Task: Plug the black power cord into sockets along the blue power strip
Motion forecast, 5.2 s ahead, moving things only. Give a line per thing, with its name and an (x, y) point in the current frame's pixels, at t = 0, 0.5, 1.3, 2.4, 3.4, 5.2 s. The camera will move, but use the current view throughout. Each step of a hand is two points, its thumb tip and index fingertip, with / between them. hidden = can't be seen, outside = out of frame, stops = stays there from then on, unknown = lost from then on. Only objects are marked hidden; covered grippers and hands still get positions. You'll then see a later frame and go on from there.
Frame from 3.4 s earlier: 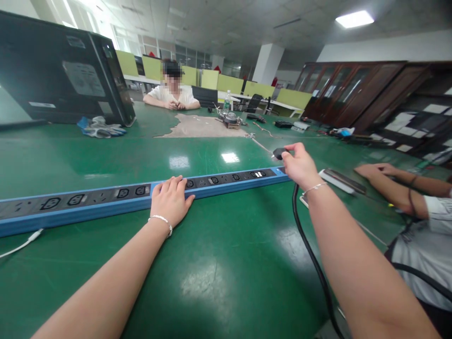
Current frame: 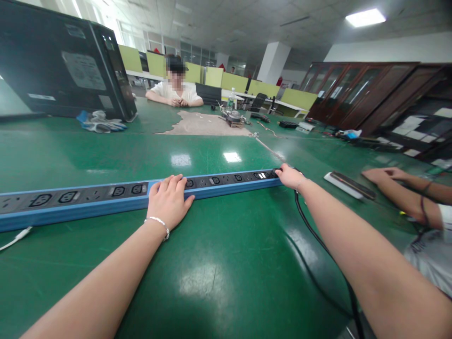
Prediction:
black power cord with plug: (278, 170) (278, 170) (278, 170) (290, 169) (285, 171) (285, 170)
right hand: (275, 171)/(278, 172) (276, 170)/(279, 172) (276, 170)/(279, 172) (292, 168)/(294, 172) (284, 171)/(287, 174) (284, 170)/(288, 175)

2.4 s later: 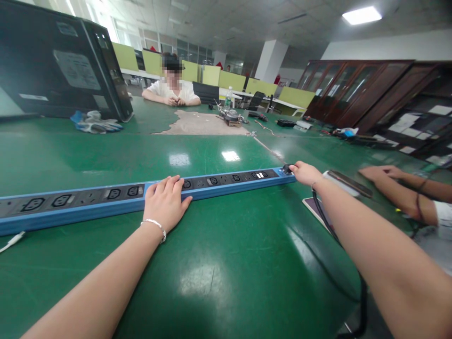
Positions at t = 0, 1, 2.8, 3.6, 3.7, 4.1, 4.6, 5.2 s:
black power cord with plug: (287, 169) (282, 170) (282, 170) (317, 155) (319, 159) (295, 167) (275, 168) (276, 170)
right hand: (289, 167)/(291, 172) (281, 170)/(285, 173) (281, 170)/(285, 174) (320, 154)/(317, 164) (323, 156)/(320, 165) (298, 166)/(298, 174) (277, 166)/(280, 175) (274, 169)/(279, 175)

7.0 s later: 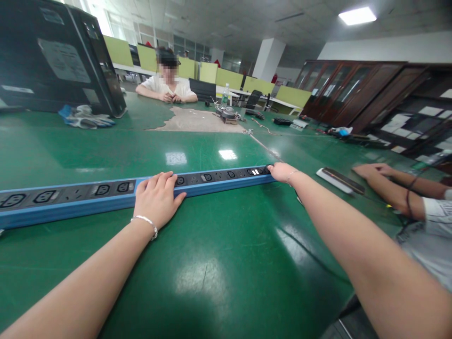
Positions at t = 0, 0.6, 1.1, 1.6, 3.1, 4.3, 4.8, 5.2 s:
black power cord with plug: (268, 169) (269, 167) (271, 159) (246, 169) hidden (242, 170) (246, 166) (250, 163)
right hand: (268, 168)/(272, 172) (266, 167)/(274, 173) (273, 158)/(277, 169) (245, 166)/(251, 176) unknown

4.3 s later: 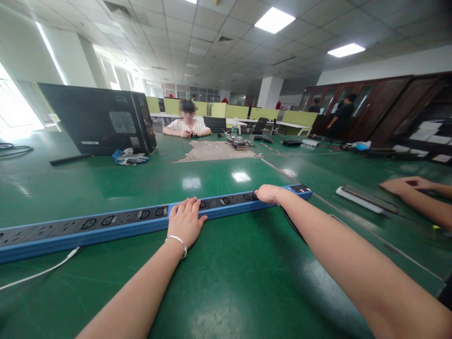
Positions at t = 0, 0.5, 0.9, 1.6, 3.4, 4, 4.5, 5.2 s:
black power cord with plug: (256, 193) (259, 190) (262, 187) (234, 195) (232, 230) hidden hidden (218, 203)

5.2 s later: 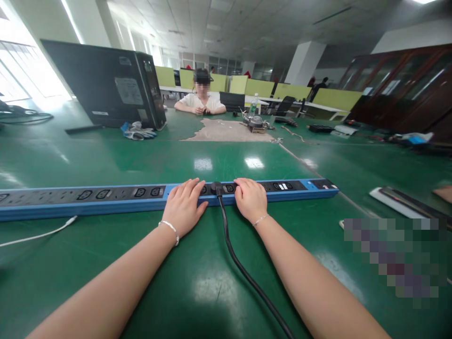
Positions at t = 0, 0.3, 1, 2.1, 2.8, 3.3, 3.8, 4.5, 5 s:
black power cord with plug: (219, 189) (222, 191) (220, 189) (175, 172) (167, 184) (173, 187) (173, 190) stops
left hand: (206, 202)/(206, 183) (218, 200)/(224, 186) (218, 194)/(222, 186) (177, 179)/(175, 169) (167, 187)/(167, 180) (174, 189)/(175, 184) (174, 196)/(176, 188) stops

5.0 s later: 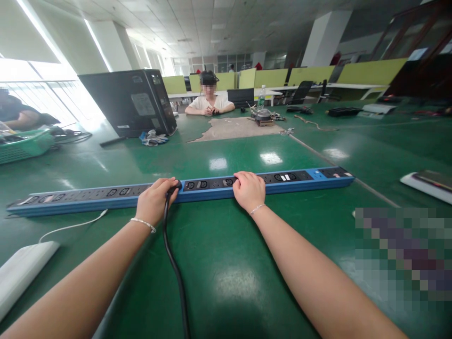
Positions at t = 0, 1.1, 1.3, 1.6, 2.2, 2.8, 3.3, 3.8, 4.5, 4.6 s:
black power cord with plug: (177, 186) (176, 185) (175, 187) (177, 185) (145, 166) (127, 186) (132, 184) (136, 188) stops
left hand: (177, 190)/(178, 184) (171, 196)/(178, 185) (169, 189)/(176, 183) (179, 186)/(176, 180) (145, 170)/(144, 163) (126, 188)/(127, 183) (131, 184)/(133, 180) (135, 189)/(135, 185) stops

